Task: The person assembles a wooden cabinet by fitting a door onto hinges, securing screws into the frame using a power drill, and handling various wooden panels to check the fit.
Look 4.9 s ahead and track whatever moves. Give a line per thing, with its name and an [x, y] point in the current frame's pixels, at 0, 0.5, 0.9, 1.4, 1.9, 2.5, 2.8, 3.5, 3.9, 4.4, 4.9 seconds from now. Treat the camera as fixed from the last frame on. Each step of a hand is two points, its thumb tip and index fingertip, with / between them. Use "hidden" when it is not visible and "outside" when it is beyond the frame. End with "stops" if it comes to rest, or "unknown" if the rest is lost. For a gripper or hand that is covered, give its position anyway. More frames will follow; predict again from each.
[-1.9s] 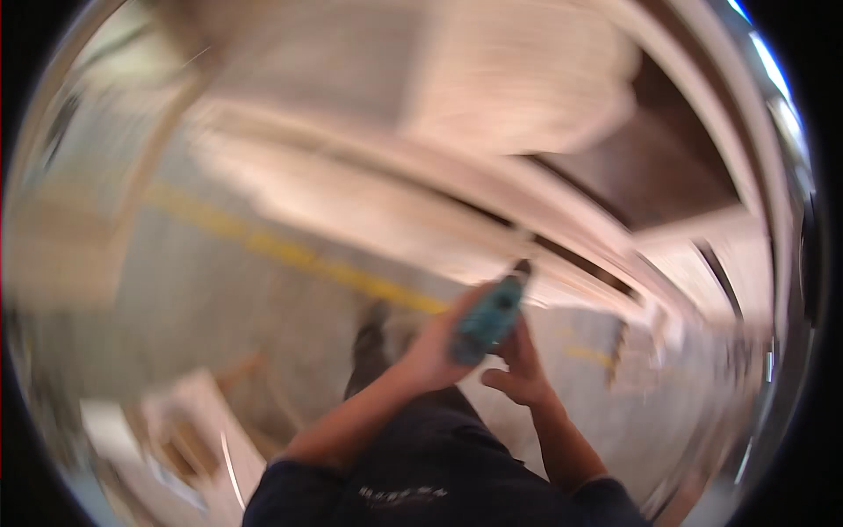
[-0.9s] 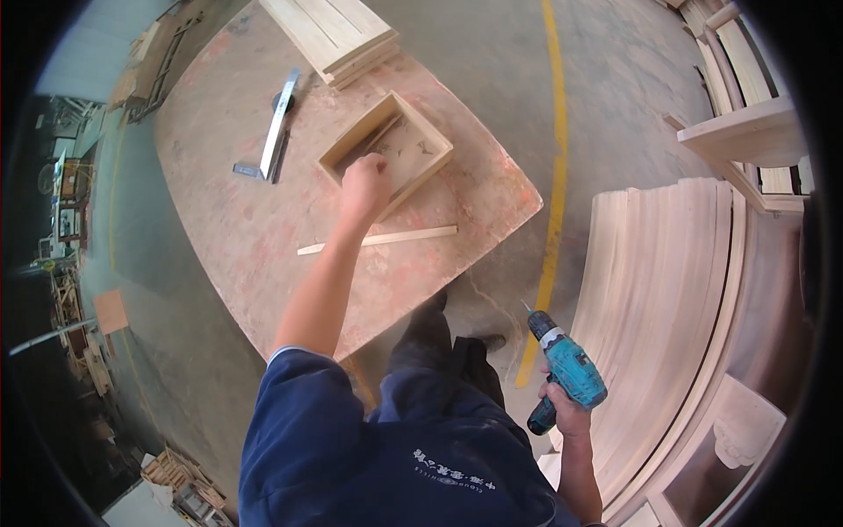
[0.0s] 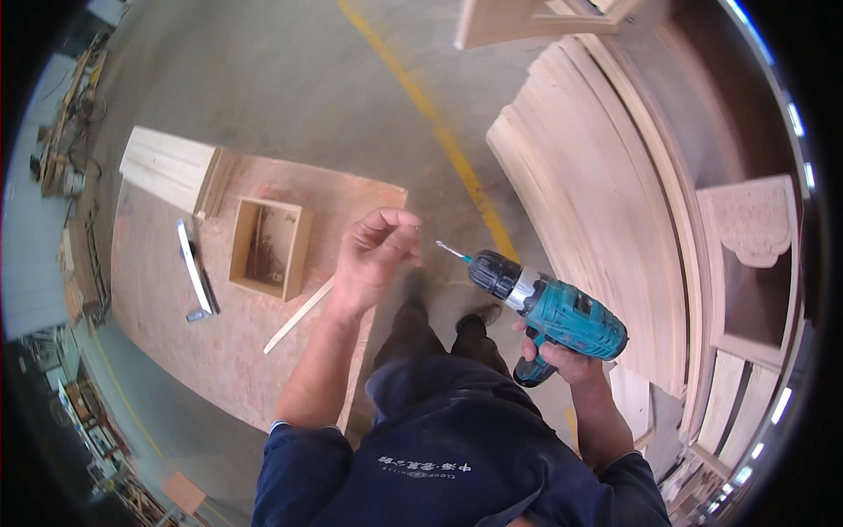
teal cordless drill: [553, 314] [643, 350] [669, 370] [699, 316] [712, 279] [716, 277] [717, 276] [722, 290] [705, 305] stops
small metal screw: hidden [617, 274] [684, 286] [735, 318] [736, 306] [736, 310] [737, 311] hidden hidden hidden hidden
left hand: [409, 226]/[416, 226] [614, 266]/[616, 269] [686, 285]/[688, 276] [687, 353]/[702, 336] [706, 304]/[709, 292] [710, 298]/[714, 288] [710, 296]/[716, 289] [718, 306]/[724, 304] [718, 307]/[721, 306] [721, 309]/[721, 309] [726, 305]/[725, 307]
right hand: [542, 346]/[538, 306] [631, 373]/[635, 331] [652, 379]/[676, 343] [687, 356]/[717, 336] [712, 317]/[707, 332] [713, 324]/[707, 331] stops

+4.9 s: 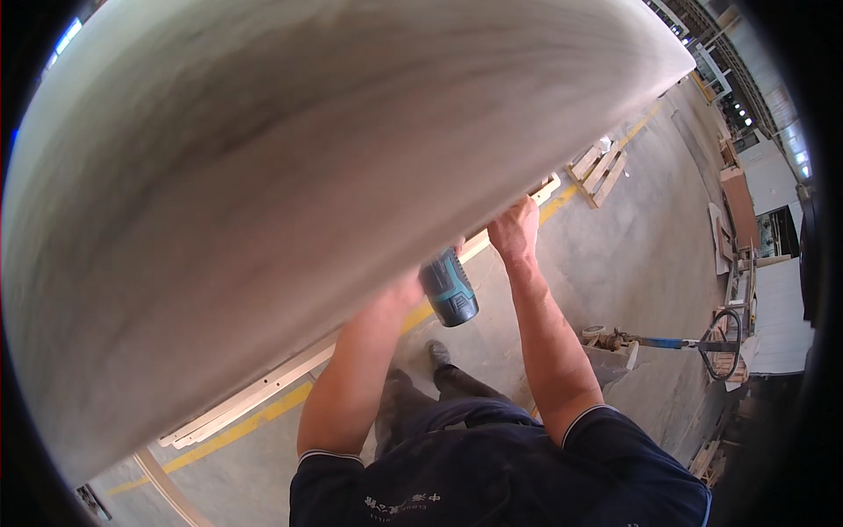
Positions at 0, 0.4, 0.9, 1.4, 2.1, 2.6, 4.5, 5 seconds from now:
teal cordless drill: [449, 289] [450, 287] [458, 295] [451, 259] [472, 266] [582, 334] [505, 414] [536, 423]
wooden cabinet door with carved panel: [329, 253] [329, 253] [329, 253] [329, 253] [329, 253] [369, 207] [305, 237] [359, 331]
left hand: [443, 221]/[446, 196] [434, 216]/[438, 211] [436, 209]/[441, 209] [439, 201]/[446, 195] [499, 313]/[488, 269] [535, 125]/[485, 71] [214, 338]/[191, 318] [285, 428]/[263, 417]
right hand: [480, 183]/[489, 199] [480, 182]/[488, 199] [480, 183]/[489, 196] [478, 182]/[484, 196] [484, 346]/[509, 246] [575, 387]/[578, 301] [501, 458]/[490, 402] [525, 461]/[528, 417]

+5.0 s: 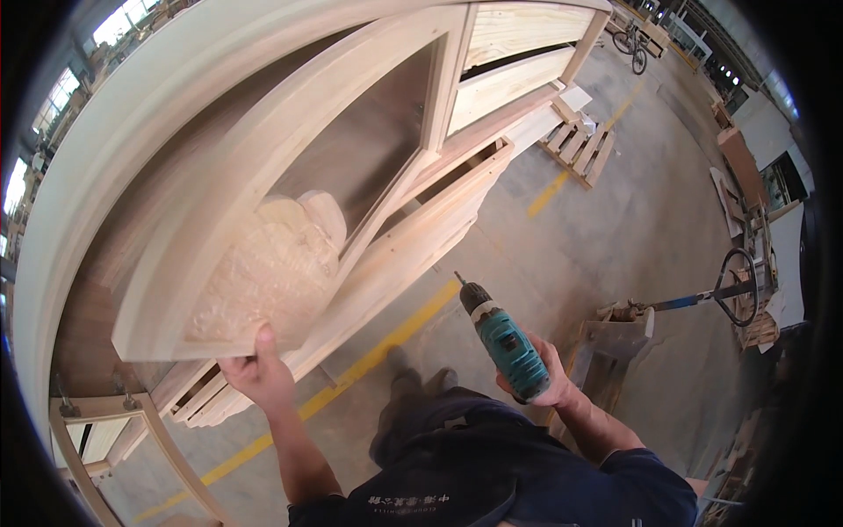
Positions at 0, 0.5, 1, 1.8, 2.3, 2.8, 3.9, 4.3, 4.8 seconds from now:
teal cordless drill: [506, 345] [544, 348] [561, 388] [618, 350] [506, 353] [344, 216] [332, 91] [331, 115] [330, 118]
wooden cabinet door with carved panel: [303, 217] [479, 285] [576, 209] [576, 209] [576, 209] [576, 209] [577, 196] [571, 193] [567, 191]
thin wooden strip: hidden [372, 219] [372, 219] [330, 220] [215, 253] stops
left hand: [259, 330]/[244, 322] [457, 401]/[443, 382] [468, 305]/[466, 268] [278, 263]/[283, 252] [425, 397]/[418, 335] [375, 235]/[373, 200] [350, 87]/[353, 74] [346, 83]/[351, 76] [343, 83]/[348, 74]
right hand: [502, 389]/[497, 340] [526, 379]/[527, 360] [556, 370]/[571, 346] [606, 342]/[609, 344] [497, 382]/[508, 331] [481, 147]/[478, 100] [457, 10]/outside [447, 5]/outside [449, 6]/outside

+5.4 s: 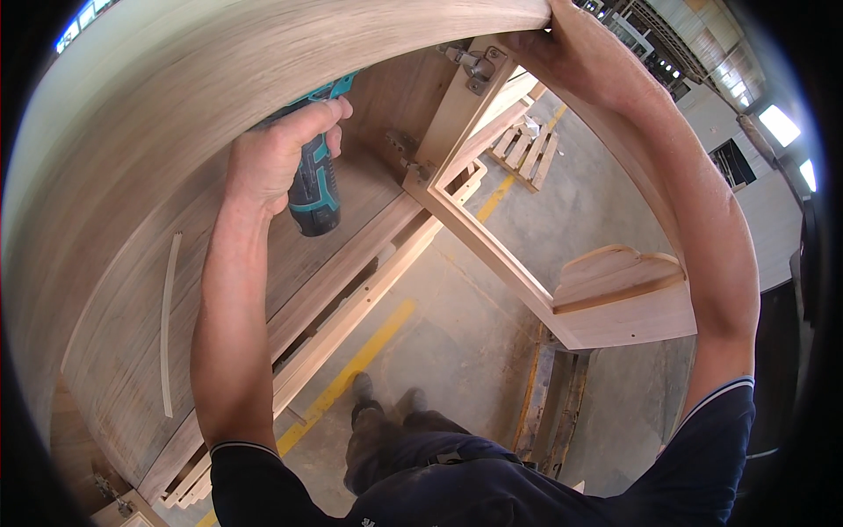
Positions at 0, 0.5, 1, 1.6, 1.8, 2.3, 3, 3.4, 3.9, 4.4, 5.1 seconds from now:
teal cordless drill: [312, 158] [313, 158] [309, 159] [291, 179] [290, 176] [297, 176] [306, 167] [304, 168] [309, 170] [302, 170] [298, 168]
left hand: [335, 107]/[340, 96] [337, 109]/[343, 96] [336, 111]/[341, 106] [328, 111]/[329, 108] [326, 109]/[326, 107] [343, 86]/[337, 80] [349, 86]/[339, 98] [347, 87]/[339, 100] [355, 89]/[343, 99] [350, 79]/[336, 88] [339, 85]/[338, 99]
right hand: [509, 26]/outside [507, 26]/outside [505, 25]/outside [504, 25]/outside [510, 23]/outside [516, 29]/[520, 4] [514, 26]/[511, 14] [513, 25]/[507, 15] [510, 26]/[508, 16] [517, 22]/[529, 13] [512, 25]/[510, 16]

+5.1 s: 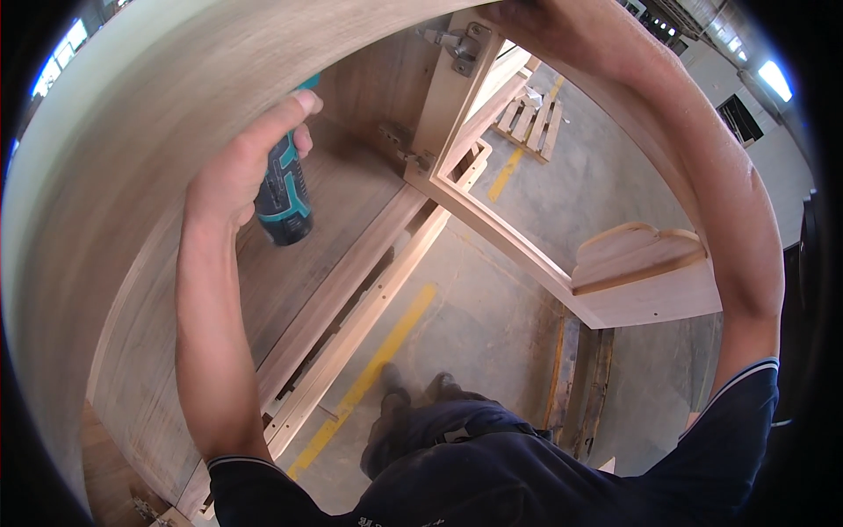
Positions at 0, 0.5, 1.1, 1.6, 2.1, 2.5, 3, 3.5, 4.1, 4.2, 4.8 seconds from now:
teal cordless drill: [283, 184] [278, 184] [287, 189] [281, 181] [275, 182] [277, 186] [284, 182] [282, 167] stops
wooden cabinet door with carved panel: [605, 228] [602, 227] [606, 228] [603, 216] [596, 211] [600, 220] stops
left hand: [310, 91]/[314, 105] [306, 96]/[308, 107] [315, 92]/[313, 82] [303, 103]/[305, 93] [293, 107]/[294, 101] [301, 108]/[306, 89] [309, 97]/[311, 95] [302, 96]/[308, 97] [310, 98]/[303, 94] [311, 95]/[304, 95] [306, 100]/[303, 98]

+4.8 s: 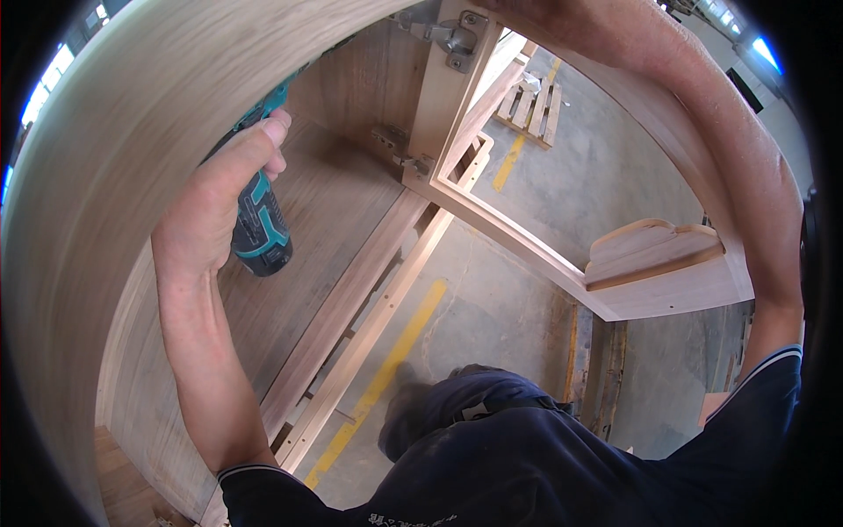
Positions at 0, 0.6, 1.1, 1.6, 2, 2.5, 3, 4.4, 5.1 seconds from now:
teal cordless drill: [258, 200] [257, 203] [261, 193] [251, 145] [254, 138] [261, 139] [264, 153] outside outside
wooden cabinet door with carved panel: [618, 227] [618, 226] [618, 226] [619, 226] [617, 225] [622, 236] [623, 248] [346, 365] [265, 259]
left hand: [277, 120]/[275, 117] [285, 115]/[271, 150] [271, 112]/[279, 105] [286, 124]/[291, 139] [294, 121]/[297, 136] [304, 130]/[308, 129] [308, 150]/[303, 125] outside outside
right hand: outside outside outside outside outside outside outside [282, 478]/[282, 283] [203, 356]/[172, 202]

